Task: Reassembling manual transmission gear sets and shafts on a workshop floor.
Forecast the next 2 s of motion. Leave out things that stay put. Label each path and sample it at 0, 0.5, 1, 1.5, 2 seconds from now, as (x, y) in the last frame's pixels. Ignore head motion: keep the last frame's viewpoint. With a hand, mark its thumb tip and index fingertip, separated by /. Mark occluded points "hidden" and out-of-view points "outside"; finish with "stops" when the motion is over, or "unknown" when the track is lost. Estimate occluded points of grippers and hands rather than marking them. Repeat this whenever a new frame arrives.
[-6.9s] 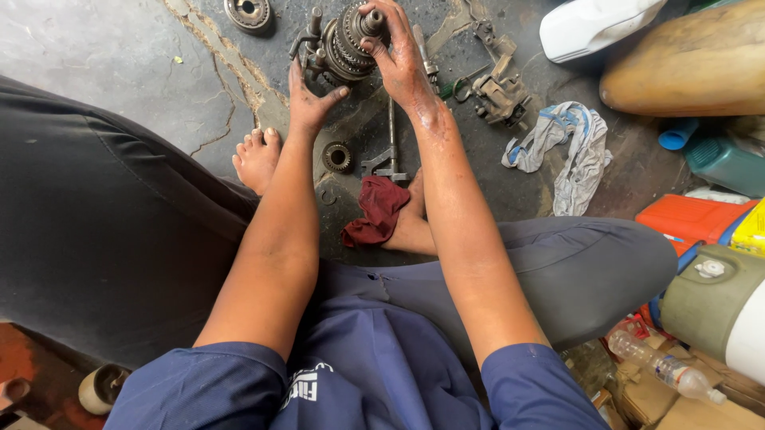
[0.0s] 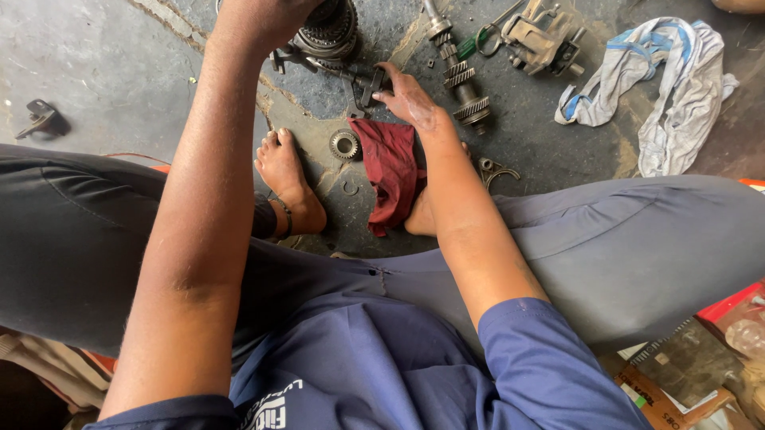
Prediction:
main shaft with stacked gears: hidden hidden (318, 33) (304, 34) (301, 33)
short selector rod with hooked fork: hidden hidden (275, 68) (261, 70) (255, 66)

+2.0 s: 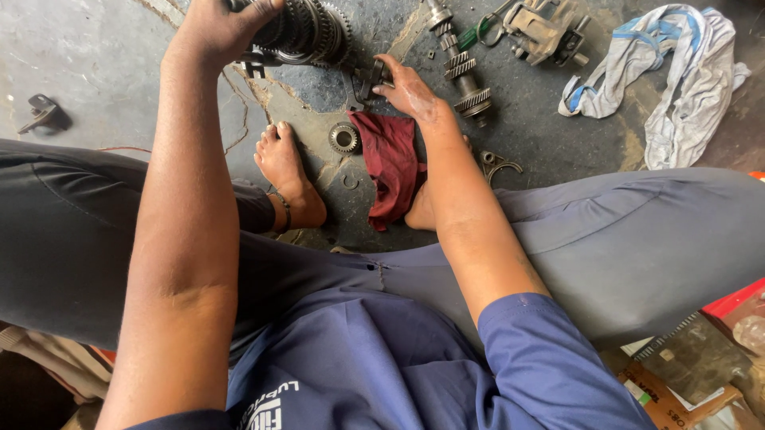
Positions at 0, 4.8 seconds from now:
right hand: (375, 90)/(374, 56) (409, 33)/(415, 13)

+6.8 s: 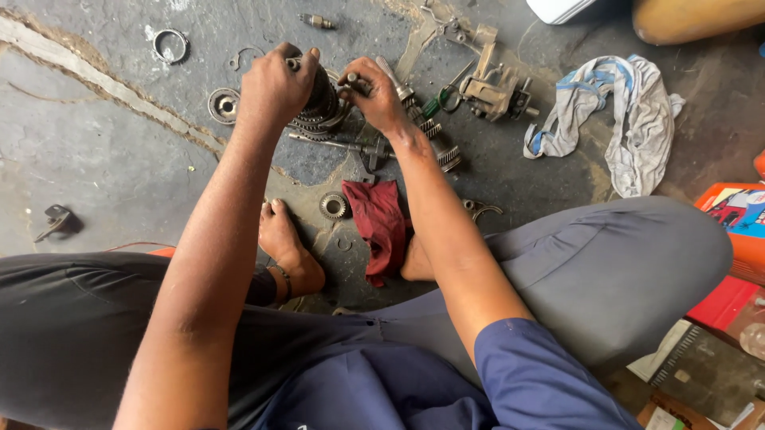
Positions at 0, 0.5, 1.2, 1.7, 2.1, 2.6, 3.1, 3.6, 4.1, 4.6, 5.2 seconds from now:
main shaft with stacked gears: (316, 98) (315, 101) (296, 103) stops
short selector rod with hooked fork: hidden hidden (271, 127) (266, 131) (270, 130) (273, 130) (247, 132) stops
shift fork with stubby rod: (350, 87) (353, 90) (346, 98) (345, 96) (346, 97) (347, 98) (323, 98) stops
dark red rag: (378, 225) (378, 225) (378, 225) (378, 225) (378, 225) (378, 225) (378, 225) (371, 227) (379, 159) (372, 157) (397, 177)
left hand: (314, 52)/(295, 59) (327, 65)/(291, 56) (300, 113)/(270, 53) (293, 122)/(268, 93) (295, 115)/(270, 96) (278, 113)/(254, 84) (194, 130)/(220, 132) (365, 173)/(360, 187) (432, 133)/(383, 108) (392, 120)/(399, 129) (419, 141)/(456, 163)
right hand: (339, 96)/(340, 90) (337, 106)/(334, 83) (338, 105)/(335, 86) (336, 102)/(333, 83) (338, 100)/(331, 76) (336, 107)/(337, 66) (387, 123)/(387, 134) (400, 182)/(392, 174) (438, 110)/(427, 100) (414, 138)/(395, 139) (435, 139)/(431, 137)

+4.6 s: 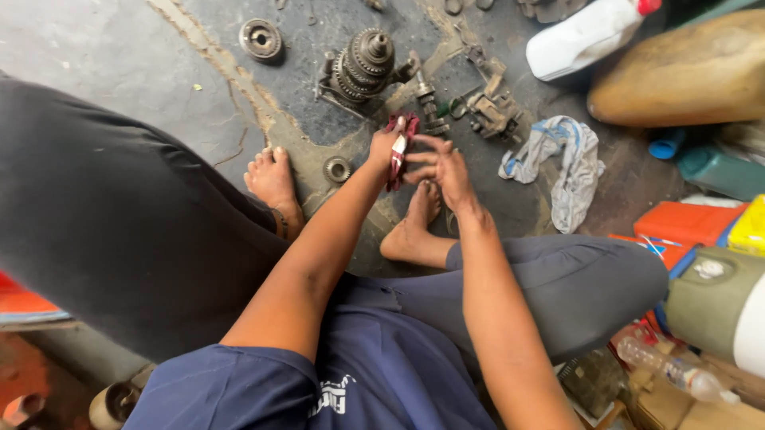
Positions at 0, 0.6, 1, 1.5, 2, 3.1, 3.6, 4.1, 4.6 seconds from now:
long selector rod with dark fork: (365, 116) (365, 116) (365, 116) (368, 129) (388, 144) (493, 182) (599, 207) (679, 223) (763, 163)
brass-coloured shift fork: (459, 216) (459, 216) (459, 216) (459, 216) (459, 216) (459, 216) (446, 230) (452, 236) (471, 166)
dark red rag: (400, 148) (434, 173) (421, 168) (424, 160) (394, 222) stops
left hand: (402, 120)/(401, 130) (436, 148)/(451, 178) (360, 120)/(351, 120) (371, 140)/(368, 136) (380, 159)/(379, 145) (379, 178)/(380, 166) (436, 233)/(435, 230) (439, 231)/(440, 228) (499, 111)/(512, 123)
right hand: (448, 144)/(419, 139) (445, 151)/(441, 148) (418, 155)/(419, 147) (412, 150)/(416, 139) (401, 173)/(414, 174) (503, 196)/(499, 173) (604, 234)/(611, 207) (657, 254)/(685, 226) (724, 210)/(730, 177)

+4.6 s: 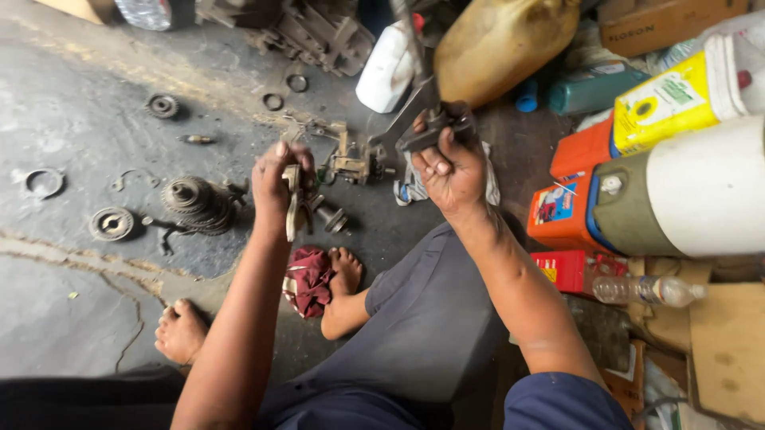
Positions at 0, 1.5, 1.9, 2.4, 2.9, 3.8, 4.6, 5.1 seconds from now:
long selector rod with dark fork: (428, 96) (308, 166) (322, 170) (330, 172) (310, 158) (329, 169) (414, 145) (402, 173)
brass-coloured shift fork: (293, 201) (287, 242) (296, 238) (309, 243) (294, 229) (310, 233) (285, 212) (276, 200)
left hand: (287, 152)/(306, 153) (322, 188)/(314, 153) (330, 189)/(331, 161) (344, 195)/(335, 161) (320, 174)/(317, 151) (342, 182)/(345, 162) (225, 132)/(325, 136) (191, 141)/(289, 117)
right hand: (454, 133)/(447, 109) (368, 245)/(351, 187) (377, 208)/(372, 171) (358, 217)/(359, 163) (358, 213)/(363, 164) (353, 221)/(355, 174) (486, 171)/(465, 142) (474, 188)/(453, 163)

